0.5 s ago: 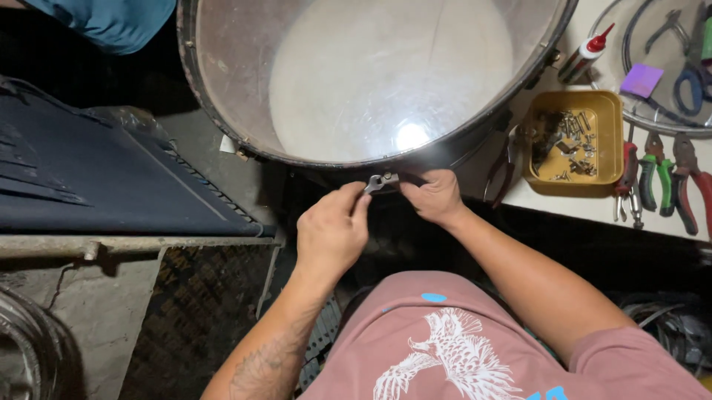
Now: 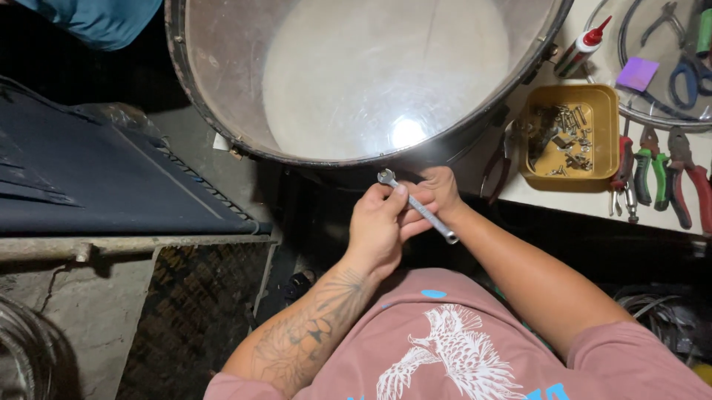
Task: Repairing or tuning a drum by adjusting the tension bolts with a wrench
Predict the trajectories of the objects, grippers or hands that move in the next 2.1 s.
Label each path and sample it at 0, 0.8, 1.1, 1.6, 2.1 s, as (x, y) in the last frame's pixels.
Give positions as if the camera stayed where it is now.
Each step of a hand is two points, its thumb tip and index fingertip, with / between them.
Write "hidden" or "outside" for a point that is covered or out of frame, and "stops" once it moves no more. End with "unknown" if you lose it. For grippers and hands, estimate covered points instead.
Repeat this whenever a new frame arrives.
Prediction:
silver combination wrench: (418, 207) (363, 196) (408, 217) (395, 217) (392, 227)
left hand: (402, 187)/(406, 188) (366, 200)/(365, 192) (398, 194)/(398, 193) (394, 190)/(396, 193) (387, 200)/(387, 197)
right hand: (410, 188)/(408, 187) (398, 182)/(399, 170) (404, 186)/(403, 182) stops

